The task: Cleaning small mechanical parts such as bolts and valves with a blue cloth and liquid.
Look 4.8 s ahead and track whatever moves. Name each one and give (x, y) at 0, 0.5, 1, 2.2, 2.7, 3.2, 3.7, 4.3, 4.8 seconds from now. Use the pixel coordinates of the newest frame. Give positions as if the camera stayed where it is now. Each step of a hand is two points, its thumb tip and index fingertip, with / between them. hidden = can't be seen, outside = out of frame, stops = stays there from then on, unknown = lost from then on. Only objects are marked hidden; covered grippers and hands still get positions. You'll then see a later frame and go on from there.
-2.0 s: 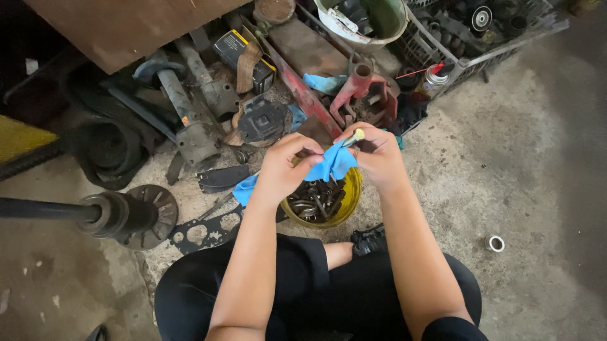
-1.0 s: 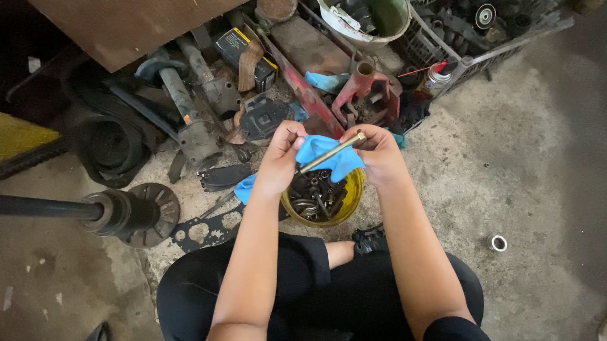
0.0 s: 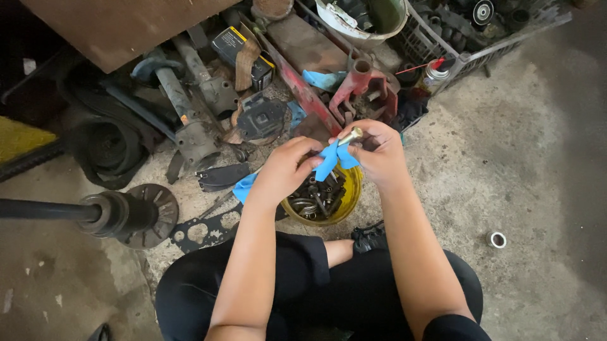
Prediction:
long brass-colored bolt: (343, 142) (341, 146) (343, 137) (359, 133) (351, 136) (344, 135) (349, 135) (346, 133) (357, 122)
blue cloth: (335, 159) (334, 170) (335, 154) (347, 152) (342, 162) (336, 160) (341, 160) (340, 162) (346, 143)
left hand: (322, 163)/(319, 150) (320, 172)/(328, 164) (329, 175)/(323, 143) (327, 171)/(330, 161) (329, 163)/(330, 153) (326, 166)/(332, 164) (331, 167)/(334, 158) (329, 176)/(335, 166) (333, 151)/(324, 137)
right hand: (345, 148)/(346, 133) (342, 154)/(340, 140) (342, 139)/(346, 128) (359, 137)/(364, 125) (350, 140)/(350, 132) (342, 141)/(331, 133) (337, 149)/(337, 144) (338, 147)/(335, 145) (349, 128)/(346, 131)

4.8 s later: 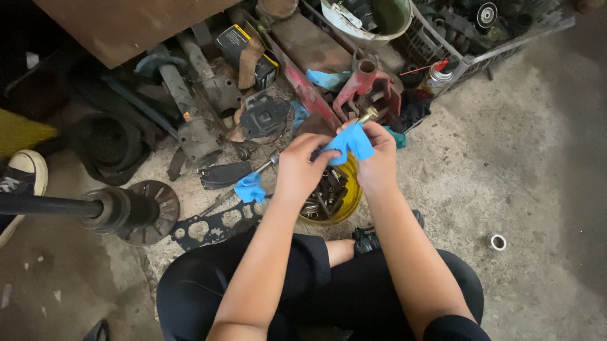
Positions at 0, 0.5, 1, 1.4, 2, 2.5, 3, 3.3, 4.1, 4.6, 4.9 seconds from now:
long brass-colored bolt: (360, 123) (354, 131) (359, 133) (356, 132) (353, 135) (347, 134) (354, 129) (355, 129) (352, 132) (353, 129) (358, 130)
blue cloth: (349, 144) (346, 154) (347, 157) (348, 151) (341, 162) (342, 155) (342, 153) (346, 154) (344, 157) (347, 154) (350, 153)
left hand: (337, 151)/(328, 137) (334, 169)/(339, 160) (334, 167)/(335, 153) (336, 164)/(336, 152) (328, 171)/(336, 166) (331, 159)/(334, 146) (322, 151)/(329, 145) (331, 163)/(333, 151) (332, 157)/(335, 144) (330, 164)/(333, 148) (336, 166)/(337, 148)
right hand: (353, 129)/(350, 132) (345, 141)/(343, 138) (347, 142)/(346, 142) (347, 137)/(345, 134) (345, 146)/(346, 137) (341, 143)/(338, 135) (350, 139)/(352, 132) (352, 139)/(353, 129) (346, 143)/(349, 129) (351, 140)/(353, 130) (355, 137)/(359, 125)

